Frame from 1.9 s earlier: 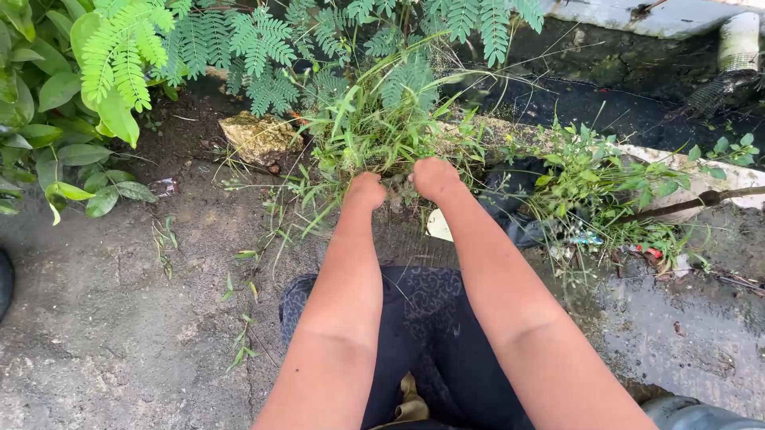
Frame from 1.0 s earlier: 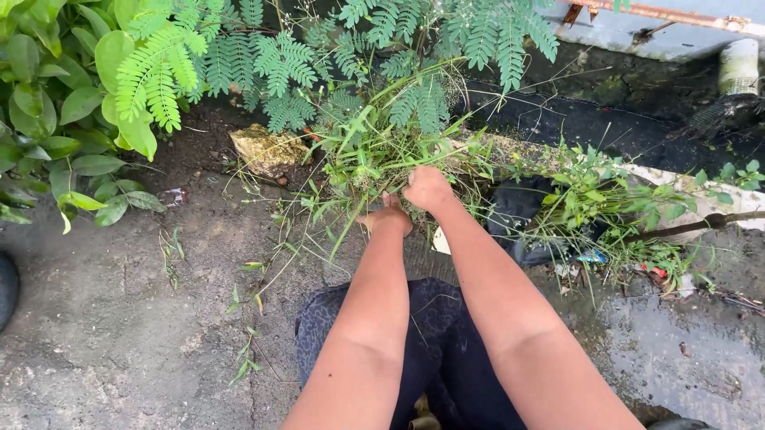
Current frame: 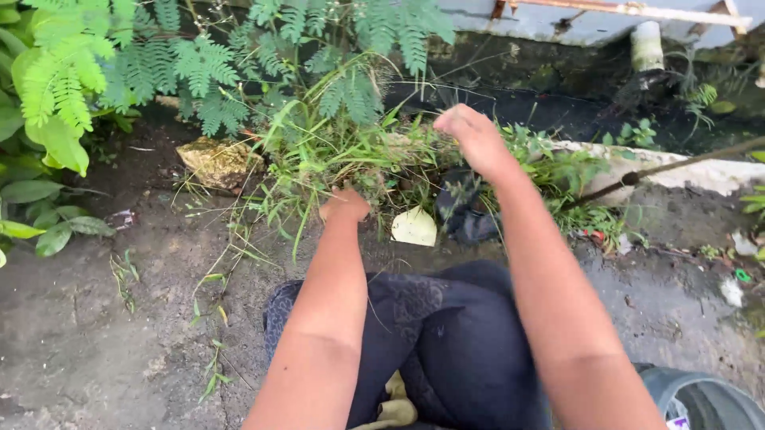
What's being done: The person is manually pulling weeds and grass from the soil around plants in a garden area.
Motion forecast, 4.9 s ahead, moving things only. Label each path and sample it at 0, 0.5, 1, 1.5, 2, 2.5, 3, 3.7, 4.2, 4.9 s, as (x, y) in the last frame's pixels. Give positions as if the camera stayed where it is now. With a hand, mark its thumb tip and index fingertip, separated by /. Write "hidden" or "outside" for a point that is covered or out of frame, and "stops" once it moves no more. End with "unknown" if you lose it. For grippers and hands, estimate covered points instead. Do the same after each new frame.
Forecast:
small grass tuft: (438, 124) (490, 190) (536, 247) (576, 299) stops
left hand: (365, 201)/(348, 195) (369, 186)/(354, 172) (372, 186)/(361, 174) (349, 173)/(343, 167) (340, 187)/(332, 191) (342, 181)/(335, 179) (340, 184)/(331, 173) (349, 189)/(345, 175) (345, 176)/(337, 156) (332, 177)/(334, 149)
right hand: (445, 124)/(437, 128) (619, 260)/(624, 257) (548, 253)/(556, 252) (381, 139)/(373, 134) (356, 165)/(373, 169) (346, 139)/(347, 155) (378, 172)/(387, 177) (362, 168)/(370, 180) (392, 136)/(397, 145) (377, 166)/(384, 171)

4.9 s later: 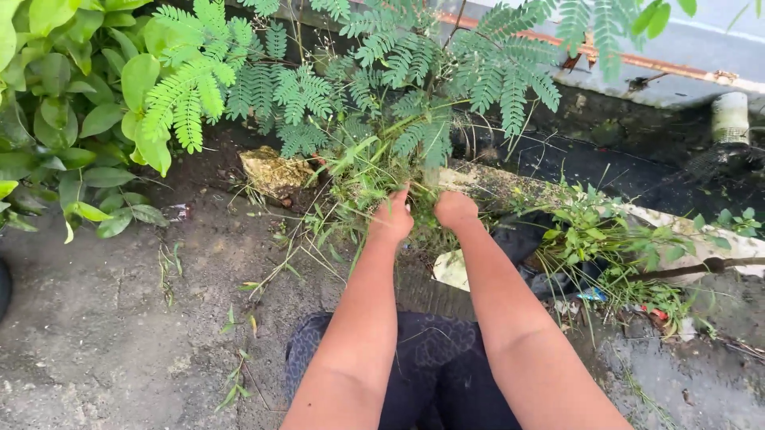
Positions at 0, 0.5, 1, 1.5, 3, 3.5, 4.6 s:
bunch of long grass and weeds: hidden hidden hidden (406, 173) (398, 180) (395, 187) (448, 174)
left hand: (402, 217)/(408, 188) (410, 207)/(399, 181) (404, 206)/(410, 180) (404, 214)/(408, 189) (394, 208)/(393, 210) (391, 213)/(394, 207) (404, 185)/(404, 192)
right hand: (440, 207)/(445, 213) (441, 162)/(428, 164) (420, 195)/(438, 185) (417, 206)/(423, 209) (400, 201)/(418, 208) (405, 210)/(418, 209) (440, 187)/(454, 182)

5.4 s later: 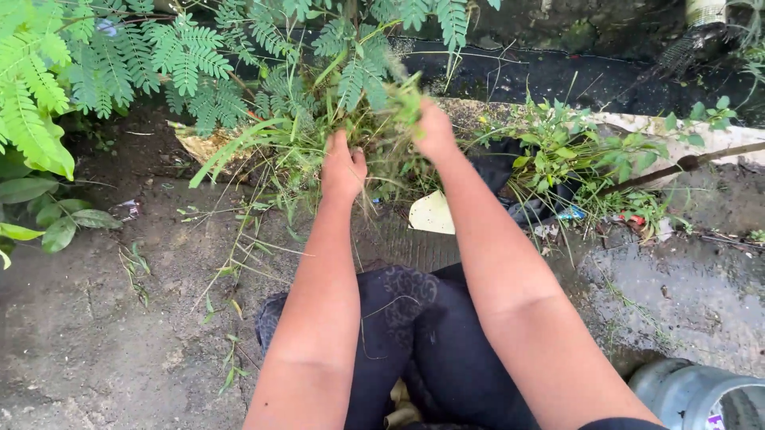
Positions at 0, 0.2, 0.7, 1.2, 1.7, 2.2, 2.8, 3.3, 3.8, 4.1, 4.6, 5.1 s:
bunch of long grass and weeds: (404, 110) (461, 94) (634, 197) (687, 302) (673, 303) stops
left hand: (356, 154)/(350, 134) (376, 144)/(374, 117) (431, 167)/(436, 149) (433, 171)/(436, 152) (429, 172)/(433, 157) (438, 169)/(444, 153) stops
right hand: (413, 131)/(409, 121) (469, 118)/(477, 90) (625, 199)/(629, 194) (682, 291)/(680, 289) (510, 200)/(507, 192) (508, 192)/(520, 160) (504, 183)/(501, 190) (532, 197)/(539, 197) (522, 193)/(546, 191) (536, 191)/(531, 195) (623, 269)/(632, 268) (599, 235)/(602, 218)

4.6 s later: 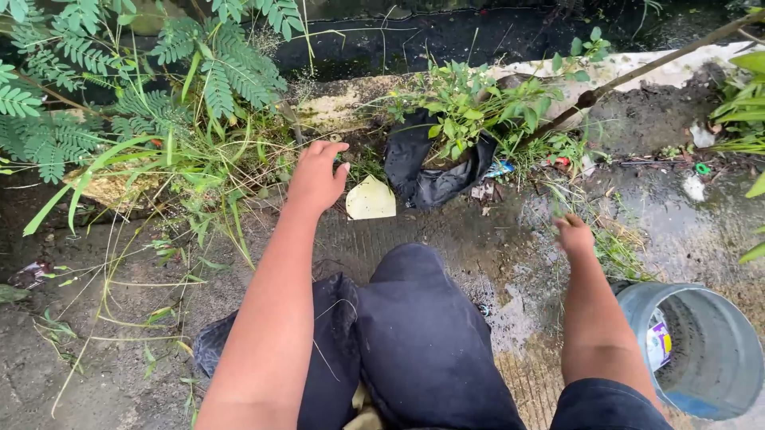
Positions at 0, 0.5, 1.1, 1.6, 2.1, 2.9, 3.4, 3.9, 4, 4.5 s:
right hand: (555, 220)/(564, 216) (526, 193)/(526, 175) (476, 155)/(482, 157) (485, 162)/(484, 167) (486, 167)/(479, 169) (488, 188)/(485, 183) (396, 161)/(391, 135) (439, 153)/(443, 145) (436, 156)/(439, 153) (428, 157)/(431, 160)

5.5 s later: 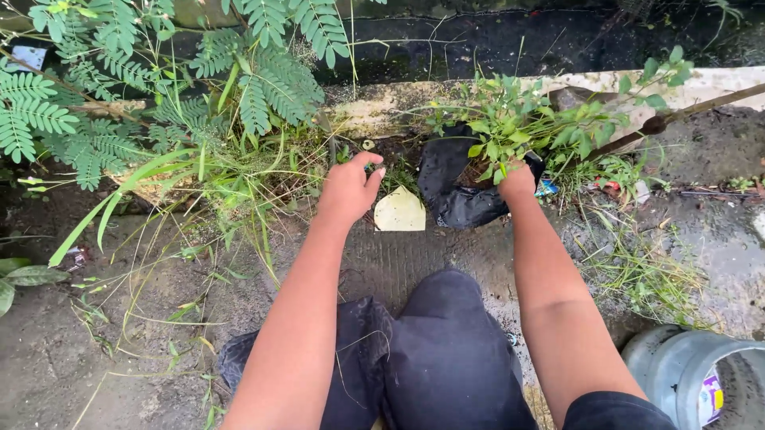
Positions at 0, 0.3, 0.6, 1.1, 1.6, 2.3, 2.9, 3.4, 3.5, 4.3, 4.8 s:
left hand: (380, 174)/(381, 164) (381, 177)/(382, 167) (377, 179)/(380, 169) (381, 182)/(384, 171) (376, 180)/(380, 170) (342, 179)/(347, 166) (329, 185)/(327, 169) (320, 190)/(320, 171) (321, 189)/(321, 171) (329, 195)/(328, 181) (327, 196)/(328, 181)
right hand: (504, 183)/(508, 176) (500, 170)/(505, 178) (551, 182)/(545, 184) (523, 182)/(519, 175) (507, 180)/(515, 175) (564, 252)/(574, 252) (417, 179)/(414, 170) (441, 189)/(432, 178) (436, 185)/(433, 180) (421, 198)/(422, 194) (401, 224)/(403, 226)

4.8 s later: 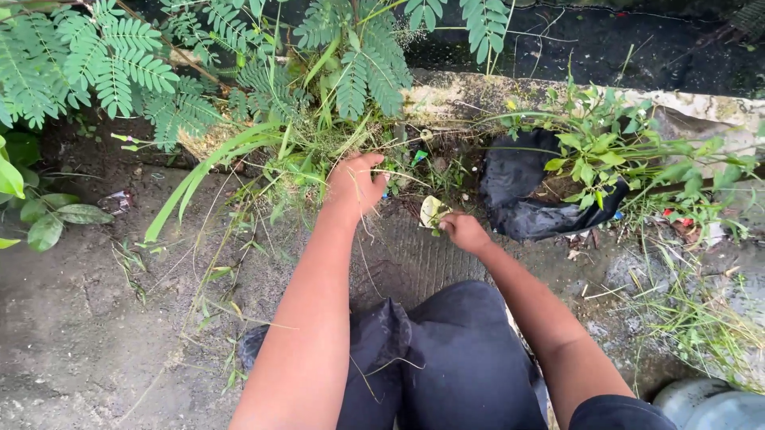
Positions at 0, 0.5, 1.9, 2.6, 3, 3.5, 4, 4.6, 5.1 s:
pale yellow paper scrap: (433, 211) (436, 217) (445, 218) (443, 220) (573, 260) (607, 271) stops
left hand: (383, 184)/(385, 169) (380, 183)/(383, 166) (383, 172)/(388, 156) stops
right hand: (440, 221)/(442, 223) (451, 230)/(453, 231) (472, 248)/(463, 229) (471, 249)/(462, 228) (577, 289)/(598, 276) (471, 259)/(466, 241) (443, 187)/(453, 165) (441, 206)/(446, 203) (438, 196)/(438, 183)

